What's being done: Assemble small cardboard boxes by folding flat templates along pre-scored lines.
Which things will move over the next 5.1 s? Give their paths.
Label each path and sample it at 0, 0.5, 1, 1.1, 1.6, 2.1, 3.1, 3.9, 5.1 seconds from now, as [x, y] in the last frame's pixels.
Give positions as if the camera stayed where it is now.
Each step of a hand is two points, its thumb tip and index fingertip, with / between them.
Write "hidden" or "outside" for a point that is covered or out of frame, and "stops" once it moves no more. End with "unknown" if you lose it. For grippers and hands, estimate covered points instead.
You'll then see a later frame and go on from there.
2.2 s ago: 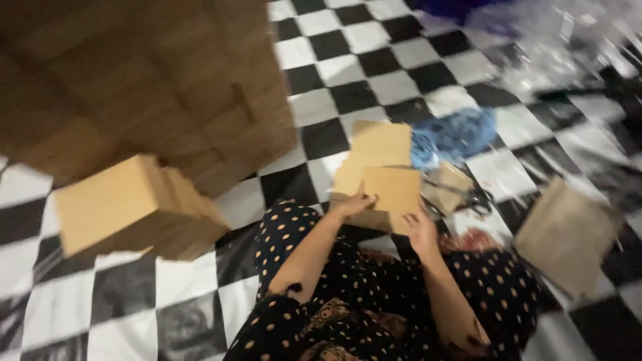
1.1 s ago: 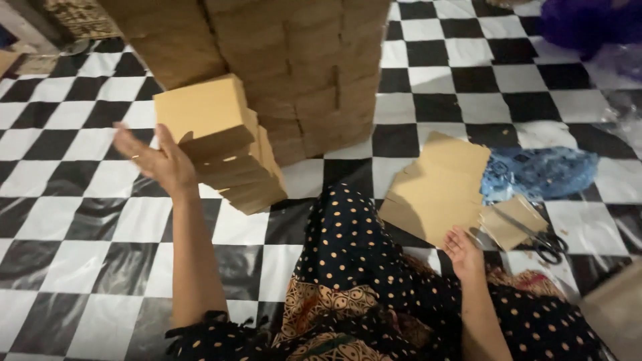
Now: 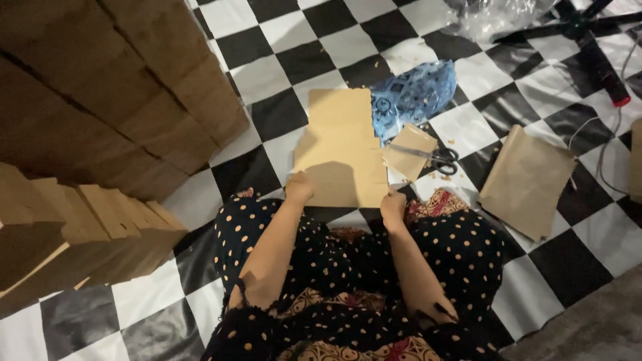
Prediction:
flat cardboard box template: [341, 152] [339, 148] [339, 143] [340, 143] [340, 141] [339, 146] [342, 133] [339, 133] [335, 149]
left hand: [309, 185]/[307, 185] [299, 168]/[293, 156] [302, 169]/[287, 156] [303, 169]/[288, 157] [304, 171]/[286, 159] [300, 170]/[285, 159] [317, 156]/[302, 132] [309, 153]/[295, 136] [298, 164]/[297, 161]
right hand: [386, 195]/[383, 189] [388, 191]/[386, 186] [398, 191]/[397, 189] [392, 193]/[393, 191] [383, 191]/[385, 191] [387, 194]/[391, 184] [384, 188]/[384, 184] [385, 185]/[388, 186] [377, 190]/[379, 191]

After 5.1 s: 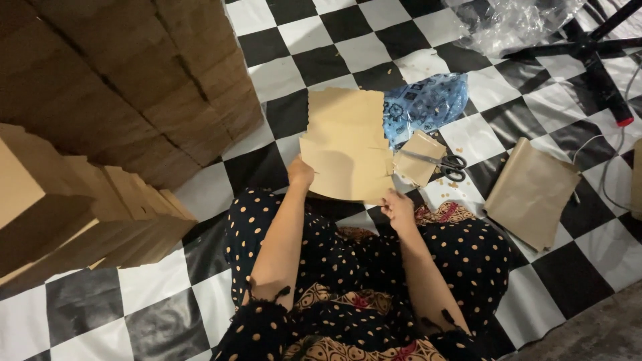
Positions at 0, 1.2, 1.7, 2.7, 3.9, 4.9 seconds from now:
left hand: [309, 159]/[308, 157] [354, 193]/[353, 179] [355, 219]/[356, 205] [356, 204]/[361, 180] [357, 217]/[363, 197] [353, 219]/[359, 196]
right hand: [384, 190]/[386, 191] [363, 205]/[357, 190] [373, 197]/[362, 179] [366, 194]/[369, 189] [372, 199]/[372, 173] [367, 187]/[361, 174]

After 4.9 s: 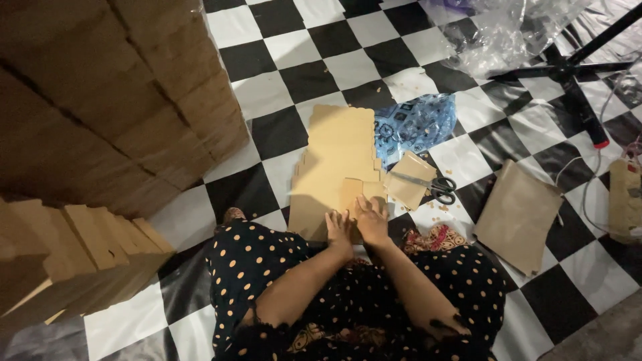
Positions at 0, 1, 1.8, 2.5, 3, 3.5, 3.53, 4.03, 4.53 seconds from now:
left hand: [346, 249]/[352, 223] [349, 249]/[353, 224] [358, 242]/[356, 219] [358, 241]/[361, 226] [362, 244]/[358, 226] [363, 261]/[361, 231] [363, 260]/[361, 231] [339, 247]/[346, 224] [344, 218]/[350, 193]
right hand: [361, 214]/[355, 200] [362, 236]/[355, 216] [369, 229]/[363, 239] [366, 198]/[364, 197] [360, 201]/[365, 180] [360, 199]/[353, 182] [360, 197]/[354, 180] [364, 196]/[355, 178] [365, 195]/[363, 191]

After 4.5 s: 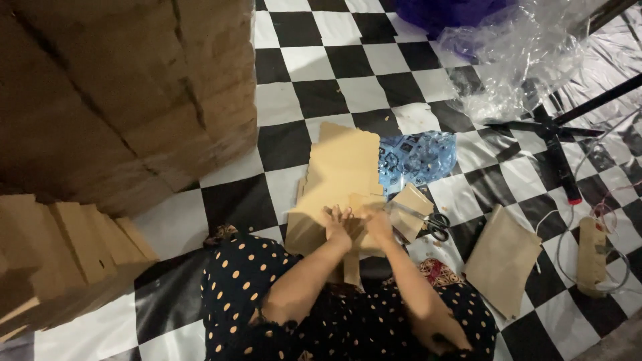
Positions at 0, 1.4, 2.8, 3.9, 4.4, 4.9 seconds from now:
left hand: [345, 241]/[354, 216] [349, 243]/[353, 219] [340, 253]/[352, 221] [341, 247]/[356, 222] [347, 241]/[356, 219] [356, 250]/[357, 219]
right hand: [366, 219]/[363, 214] [355, 188]/[353, 173] [353, 166]/[371, 158] [356, 168]/[357, 159] [365, 205]/[357, 190] [369, 264]/[360, 247]

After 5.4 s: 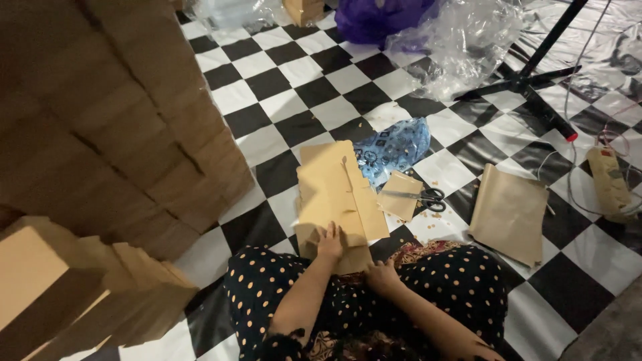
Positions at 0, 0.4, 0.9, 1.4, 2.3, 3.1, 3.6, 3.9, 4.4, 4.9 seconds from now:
flat cardboard box template: [331, 206] [335, 209] [341, 204] [340, 202] [340, 195] [343, 192] [344, 194] [346, 196] [345, 193] [344, 191]
left hand: [342, 247]/[338, 224] [319, 246]/[309, 229] [321, 233]/[309, 232] [324, 247]/[320, 246] [351, 272]/[341, 246] [340, 242]/[339, 222] [319, 226]/[310, 216] [319, 225]/[315, 213] [358, 235]/[346, 216] [342, 226]/[348, 205]
right hand: [370, 277]/[368, 272] [375, 263]/[375, 265] [364, 253]/[364, 249] [366, 254]/[366, 247] [361, 260]/[359, 250] [360, 252]/[349, 237] [355, 267]/[342, 250] [349, 262]/[341, 251] [351, 261]/[341, 250] [355, 257]/[342, 246]

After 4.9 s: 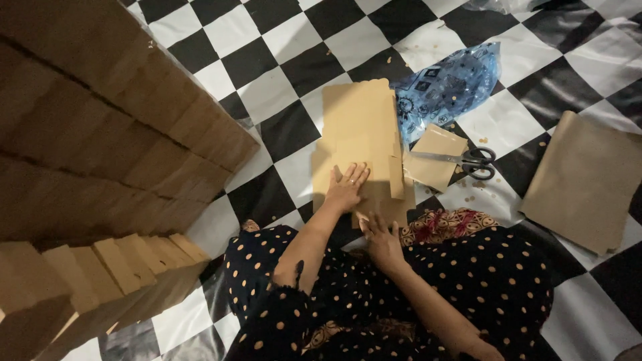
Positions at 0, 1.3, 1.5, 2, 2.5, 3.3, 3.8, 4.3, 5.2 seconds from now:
flat cardboard box template: [363, 155] [364, 164] [363, 165] [360, 171] [362, 170] stops
left hand: [361, 196]/[369, 171] [357, 227]/[352, 216] [353, 216]/[344, 212] [360, 239]/[356, 241] [325, 192]/[321, 188] [360, 199]/[351, 185] [352, 187]/[349, 171] [348, 195]/[347, 179] [330, 159]/[326, 156]
right hand: [372, 236]/[359, 223] [370, 238]/[365, 230] [365, 241]/[358, 227] [357, 234]/[344, 222] [357, 240]/[352, 223] [361, 239]/[351, 223] [362, 240]/[351, 221] [360, 240]/[351, 221] [354, 213]/[348, 191]

